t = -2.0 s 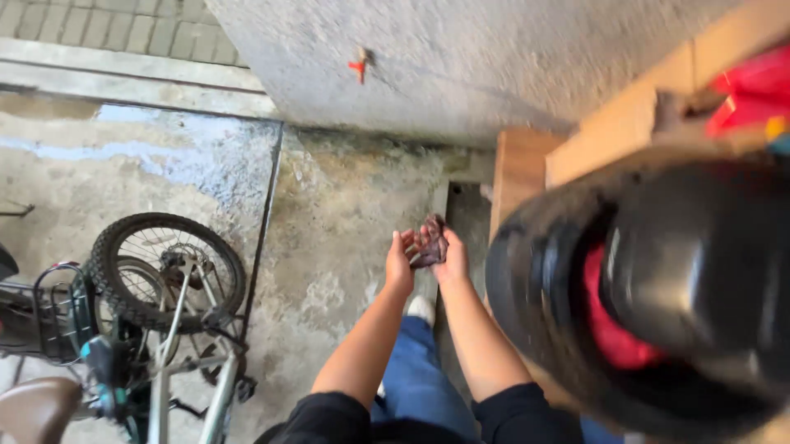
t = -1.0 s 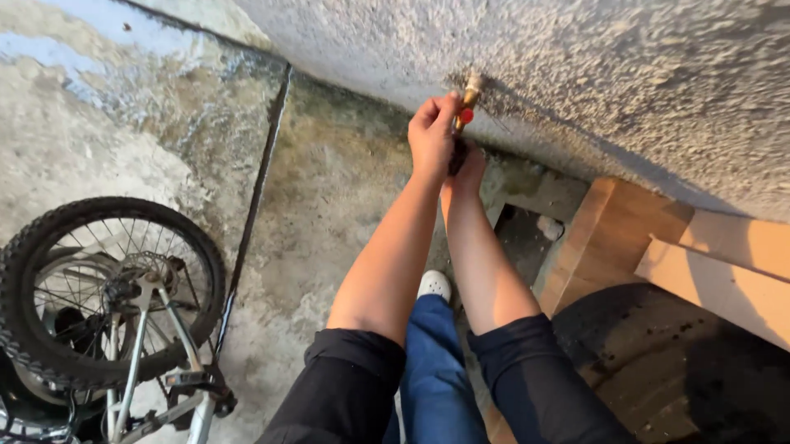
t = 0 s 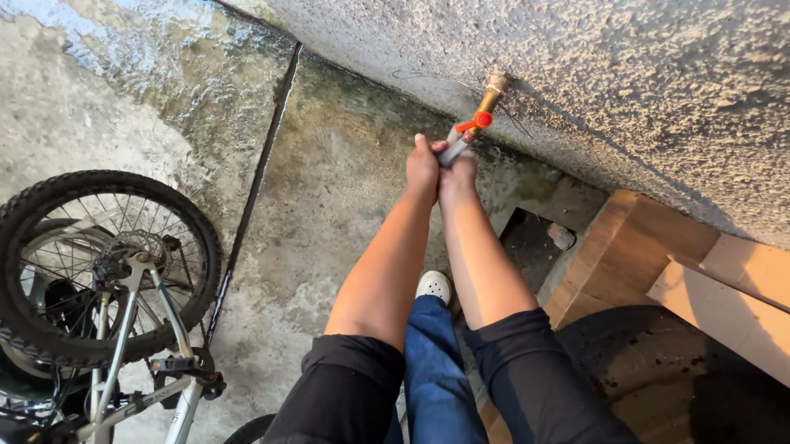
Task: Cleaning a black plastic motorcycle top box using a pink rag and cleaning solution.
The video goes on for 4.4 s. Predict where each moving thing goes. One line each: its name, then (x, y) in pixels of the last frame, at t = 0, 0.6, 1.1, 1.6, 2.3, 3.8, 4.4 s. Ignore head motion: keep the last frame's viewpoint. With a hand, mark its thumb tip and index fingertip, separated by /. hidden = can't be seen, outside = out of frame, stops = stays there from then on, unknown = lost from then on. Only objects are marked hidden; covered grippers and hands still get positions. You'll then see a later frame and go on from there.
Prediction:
small pink rag: (447, 154) (441, 154) (444, 171) (440, 171) (440, 162) (445, 161) (447, 161)
left hand: (419, 135)/(442, 145) (417, 147)/(441, 148) (422, 148)/(431, 142) (415, 156)/(423, 162) (418, 149)/(438, 149) (424, 149)/(442, 145) (421, 128)/(432, 121)
right hand: (453, 136)/(447, 143) (454, 136)/(444, 138) (451, 151)/(444, 147) (448, 147)/(441, 142) (450, 151)/(441, 149) (464, 148)/(454, 143) (446, 137)/(436, 130)

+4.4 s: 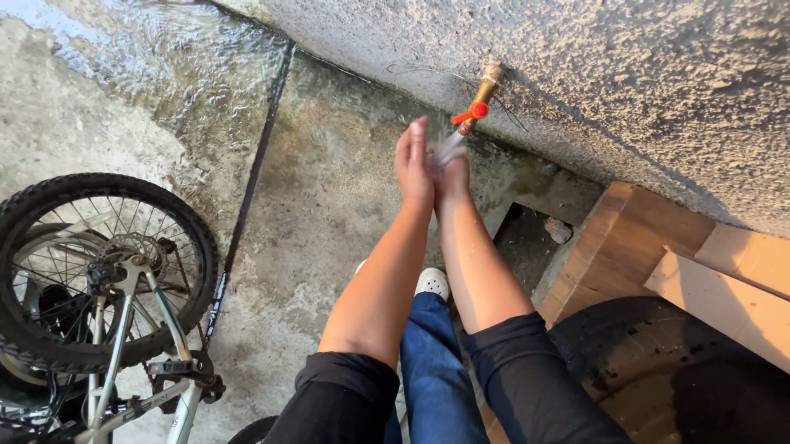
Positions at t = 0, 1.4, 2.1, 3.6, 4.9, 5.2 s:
small pink rag: (439, 162) (603, 249) outside outside outside outside
left hand: (413, 129)/(424, 122) (605, 246)/(593, 257) outside outside outside outside
right hand: (438, 137)/(428, 131) (634, 237)/(621, 243) outside outside outside outside

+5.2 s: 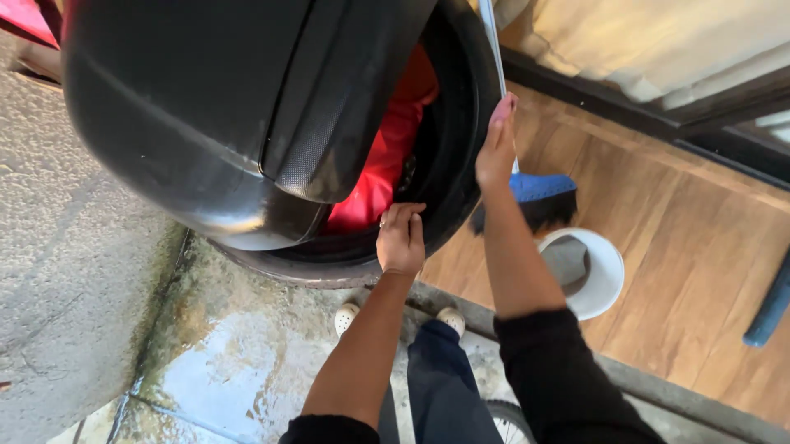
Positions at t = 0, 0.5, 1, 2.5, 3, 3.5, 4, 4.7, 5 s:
small pink rag: (501, 116) (481, 169) (369, 270) (377, 287) (475, 126) (453, 52) (459, 38) (371, 322) (256, 290)
left hand: (416, 215)/(421, 208) (415, 217)/(425, 206) (342, 262)/(359, 247) (321, 312)/(327, 308) (425, 236)/(426, 223) (446, 170)/(434, 160) (446, 175)/(441, 163) (318, 310)/(327, 296) (253, 348)/(265, 336)
right hand: (499, 116)/(512, 93) (476, 177)/(497, 157) (347, 289)/(374, 267) (372, 284)/(387, 270) (474, 152)/(485, 124) (458, 69)/(458, 32) (463, 61)/(464, 23) (386, 317)/(380, 296) (291, 295)/(258, 283)

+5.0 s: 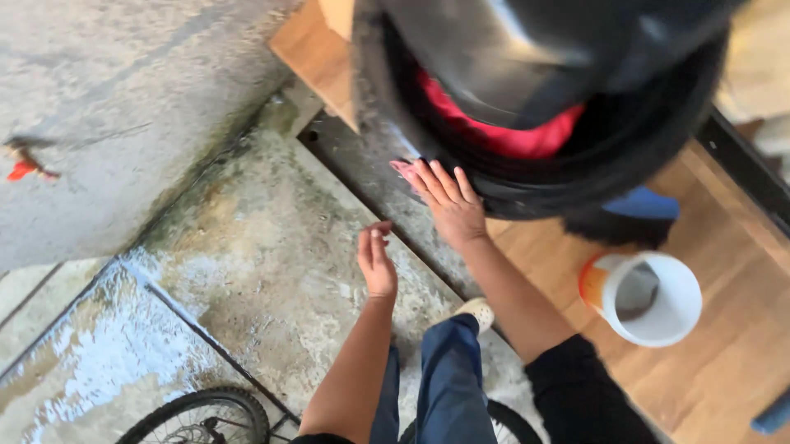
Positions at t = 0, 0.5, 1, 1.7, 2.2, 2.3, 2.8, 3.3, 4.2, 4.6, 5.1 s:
small pink rag: (407, 173) (401, 175) (396, 176) (210, 237) (141, 202) (134, 198) (162, 189) (168, 190) (169, 183) (174, 184) (180, 186)
red tap handle: (21, 169) (21, 169) (21, 169) (21, 169) (53, 169) (56, 170) (36, 166) (114, 147) stops
left hand: (373, 232)/(385, 226) (337, 208)/(351, 203) (351, 222)/(364, 216) (212, 236)/(216, 224) (136, 203)/(135, 200) (123, 198)/(122, 189) (159, 189)/(153, 181) (170, 196)/(180, 194) (153, 198)/(158, 187) (151, 198)/(156, 187) (159, 198)/(163, 188)
right hand: (436, 193)/(418, 164) (354, 99)/(344, 70) (390, 194)/(388, 176) (205, 230)/(204, 222) (20, 180)/(34, 179) (29, 184)/(40, 183) (11, 177)/(19, 180) (168, 184)/(163, 192) (164, 171)/(157, 179) (173, 170)/(169, 179) (177, 169)/(177, 175)

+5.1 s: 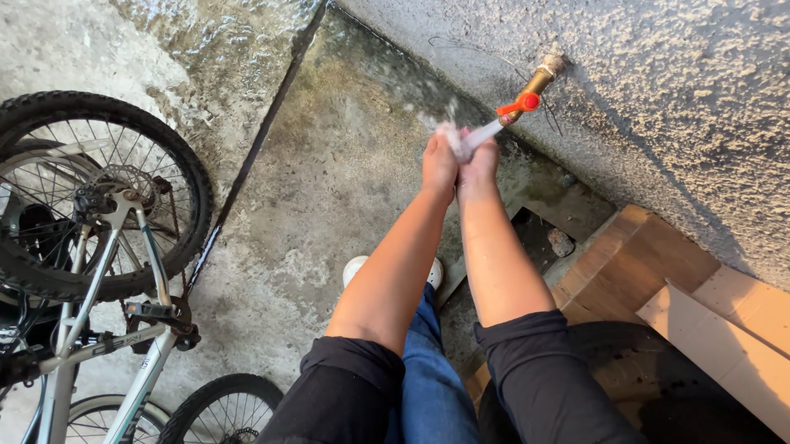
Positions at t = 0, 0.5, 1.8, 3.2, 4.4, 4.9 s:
small pink rag: (459, 144) (469, 152) (492, 129) outside outside outside
red tap handle: (522, 104) (522, 104) (526, 90) (615, 340) hidden hidden
left hand: (442, 132)/(454, 126) (453, 123)/(464, 117) (504, 95)/(472, 66) outside outside outside
right hand: (479, 125)/(471, 128) (487, 132)/(467, 125) (520, 85)/(511, 104) outside outside outside

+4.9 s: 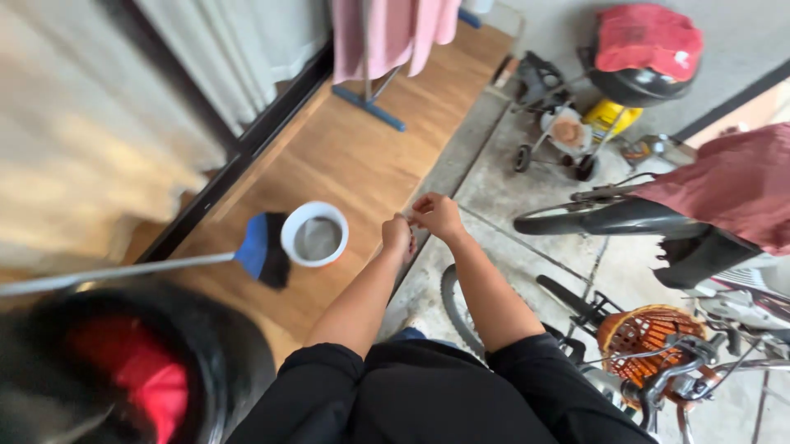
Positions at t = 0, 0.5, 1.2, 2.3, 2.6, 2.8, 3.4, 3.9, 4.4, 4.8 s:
small pink rag: (412, 239) (475, 165) (536, 87) (682, 62) (735, 54) (725, 44) (718, 67) (705, 90) (706, 83) hidden
black kettle grill with red towel: (642, 59) (642, 59) (642, 59) (642, 59) (642, 59) (642, 59) (660, 70) (642, 85) (641, 78) (623, 61)
left hand: (398, 213)/(411, 225) (471, 146)/(476, 156) (521, 68)/(517, 80) (661, 52)/(656, 60) (651, 51)/(644, 55) (637, 62)/(629, 63) (608, 66)/(580, 71) (591, 62)/(569, 85) (589, 54)/(586, 69) (577, 32)/(572, 47)
right hand: (410, 216)/(415, 210) (489, 161)/(488, 152) (553, 84)/(554, 83) (716, 48)/(709, 54) (736, 50)/(736, 55) (713, 47)/(727, 42) (719, 62)/(729, 68) (709, 81)/(701, 92) (706, 76)/(699, 84) (688, 66)/(682, 74)

